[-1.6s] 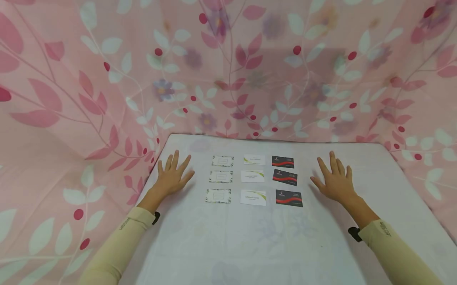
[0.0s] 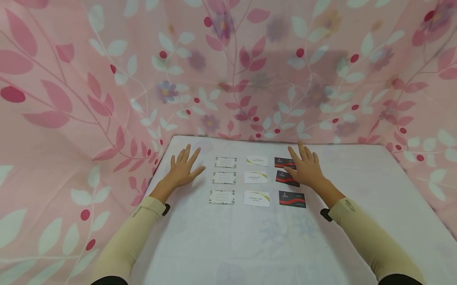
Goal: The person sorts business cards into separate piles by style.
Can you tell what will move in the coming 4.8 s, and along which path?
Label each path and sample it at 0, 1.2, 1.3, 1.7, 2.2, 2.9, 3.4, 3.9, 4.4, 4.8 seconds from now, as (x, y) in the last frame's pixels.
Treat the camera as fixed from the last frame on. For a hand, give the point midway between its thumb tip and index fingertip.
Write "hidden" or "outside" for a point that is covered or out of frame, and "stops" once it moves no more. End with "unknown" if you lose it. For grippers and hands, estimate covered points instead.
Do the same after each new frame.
right hand: (287, 159) (242, 154) (239, 155) (232, 156) (230, 155) (230, 162) stops

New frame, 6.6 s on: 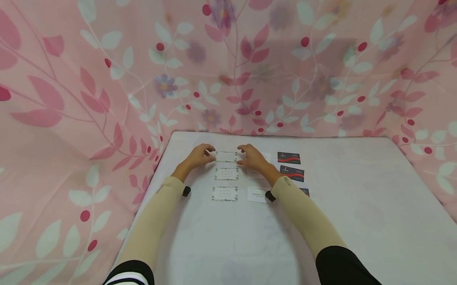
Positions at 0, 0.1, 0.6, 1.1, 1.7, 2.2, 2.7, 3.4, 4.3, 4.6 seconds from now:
white floral-border business card: (226, 174) (226, 174) (226, 174) (226, 174) (226, 174) (226, 173) (227, 172) (227, 165) (225, 153) (226, 153)
left hand: (213, 155) (214, 156) (218, 167) (220, 170) (221, 172) (221, 174) (220, 173) (219, 165) (217, 152) (218, 153)
right hand: (235, 155) (235, 156) (233, 165) (230, 170) (230, 172) (231, 175) (232, 170) (231, 165) (229, 153) (230, 154)

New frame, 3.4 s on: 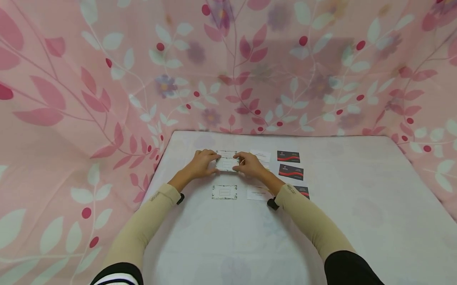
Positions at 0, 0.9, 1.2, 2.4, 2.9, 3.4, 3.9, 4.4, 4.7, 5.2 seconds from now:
white floral-border business card: (227, 164) (225, 152) (226, 152) (226, 156) stops
left hand: (219, 164) (217, 151) (218, 152) stops
right hand: (231, 163) (229, 152) (230, 153) (231, 156) (231, 156) (231, 156) stops

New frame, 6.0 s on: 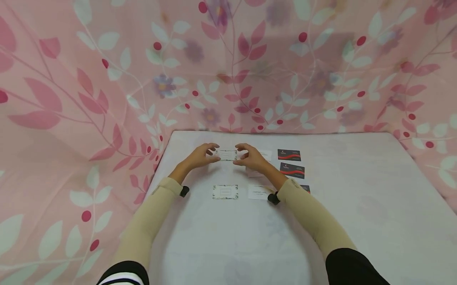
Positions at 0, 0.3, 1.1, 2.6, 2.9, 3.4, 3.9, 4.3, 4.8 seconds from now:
white floral-border business card: (226, 192) (226, 192) (226, 192) (226, 193) (227, 190) (227, 187) (226, 180) (227, 169) (227, 158)
left hand: (218, 153) (219, 159) (220, 177) (220, 194) (219, 192) (219, 187) (218, 182) (218, 171) (218, 158)
right hand: (233, 154) (235, 158) (232, 180) (232, 191) (233, 186) (234, 183) (230, 182) (230, 171) (231, 159)

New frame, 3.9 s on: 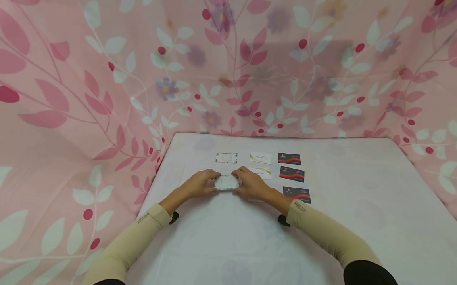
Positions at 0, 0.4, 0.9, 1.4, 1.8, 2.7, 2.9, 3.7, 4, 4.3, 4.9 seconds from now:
white floral-border business card: (226, 182) (227, 172) (227, 161) stops
left hand: (218, 183) (218, 173) (218, 161) (218, 157) stops
right hand: (230, 184) (230, 173) (231, 161) stops

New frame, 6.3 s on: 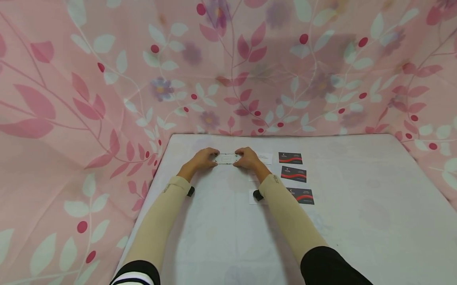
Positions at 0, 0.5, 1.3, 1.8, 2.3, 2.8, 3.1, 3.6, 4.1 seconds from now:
left hand: (216, 159) (217, 157) (217, 155) (223, 155) (235, 158) (246, 155) (252, 155) (255, 159) (253, 160)
right hand: (232, 158) (232, 158) (232, 160) (239, 154) (250, 158) (263, 156) (267, 155) (265, 159) (264, 159)

